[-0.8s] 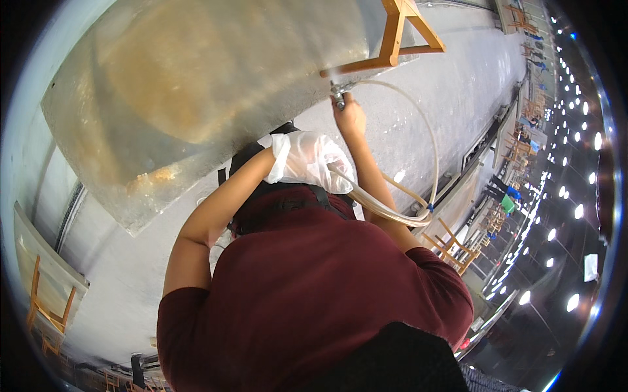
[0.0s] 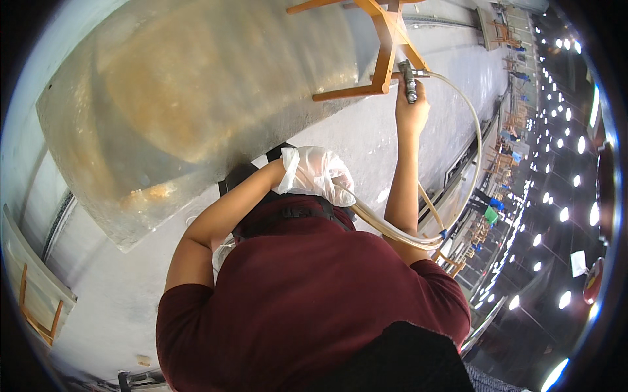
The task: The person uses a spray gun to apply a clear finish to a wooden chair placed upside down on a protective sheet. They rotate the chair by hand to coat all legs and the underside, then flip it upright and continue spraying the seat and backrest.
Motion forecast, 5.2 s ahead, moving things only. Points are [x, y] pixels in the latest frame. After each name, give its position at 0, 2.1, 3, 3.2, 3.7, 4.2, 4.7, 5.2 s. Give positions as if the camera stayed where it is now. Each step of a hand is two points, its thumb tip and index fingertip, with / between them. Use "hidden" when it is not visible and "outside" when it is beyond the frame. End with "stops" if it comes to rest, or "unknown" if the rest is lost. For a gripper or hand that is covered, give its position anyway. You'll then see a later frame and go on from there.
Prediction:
metal spray gun: [408, 80] [429, 55] [371, 69] [370, 73] [369, 70] [417, 84] [424, 67] [509, 52]
translucent spray hoses: [397, 234] [455, 161] [415, 126] [416, 124] [424, 129] [447, 163] [450, 156] [474, 183]
left hand: [345, 194]/[342, 189] [428, 156]/[417, 153] [416, 128]/[406, 132] [414, 126]/[409, 129] [421, 130]/[412, 134] [434, 160]/[429, 159] [440, 152]/[429, 153] [442, 160]/[434, 157]
right hand: [400, 79]/[407, 81] [426, 60]/[432, 51] [387, 77]/[371, 60] [387, 77]/[369, 67] [382, 69]/[364, 61] [432, 82]/[409, 75] [441, 65]/[418, 56] [498, 65]/[510, 51]

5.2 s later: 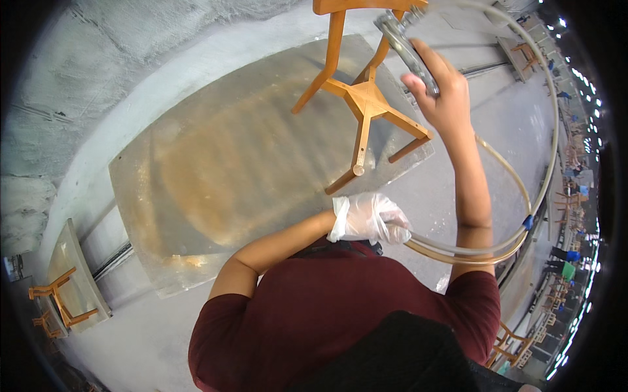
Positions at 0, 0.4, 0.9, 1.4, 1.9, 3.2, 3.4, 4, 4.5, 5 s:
metal spray gun: [404, 47] [412, 28] [502, 56] [411, 85] [467, 127] [422, 109] [433, 101] [474, 134] [435, 164] [417, 164]
translucent spray hoses: [461, 256] [462, 241] [487, 222] [493, 194] [489, 229] [482, 155] [491, 156] [507, 171] [495, 189] [483, 190]
left hand: [400, 235]/[398, 233] [393, 227]/[396, 222] [424, 213]/[426, 210] [443, 207]/[445, 203] [459, 223]/[460, 212] [473, 160]/[473, 166] [486, 162]/[482, 164] [497, 176]/[492, 181] [483, 191]/[483, 194] [473, 197]/[470, 200]
right hand: [395, 75]/[413, 45] [420, 15]/[409, 43] [512, 44]/[494, 55] [408, 96]/[414, 88] [483, 115]/[461, 120] [427, 96]/[415, 106] [438, 90]/[427, 100] [481, 124]/[466, 133] [441, 152]/[430, 164] [423, 149]/[409, 164]

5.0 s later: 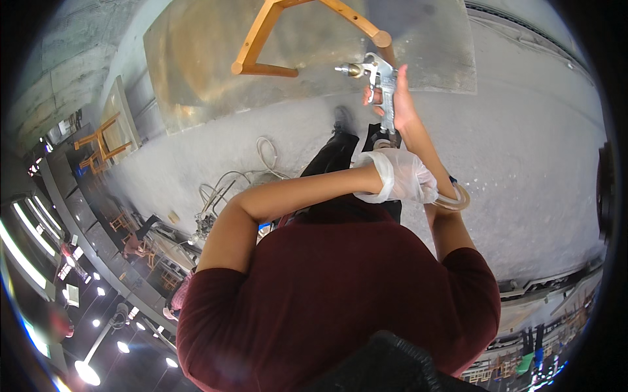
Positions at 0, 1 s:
metal spray gun: [384, 83] [350, 106]
translucent spray hoses: [453, 203] [369, 250]
left hand: [424, 195]/[419, 194] [342, 229]/[345, 224]
right hand: [406, 66]/[370, 78] [339, 112]/[352, 97]

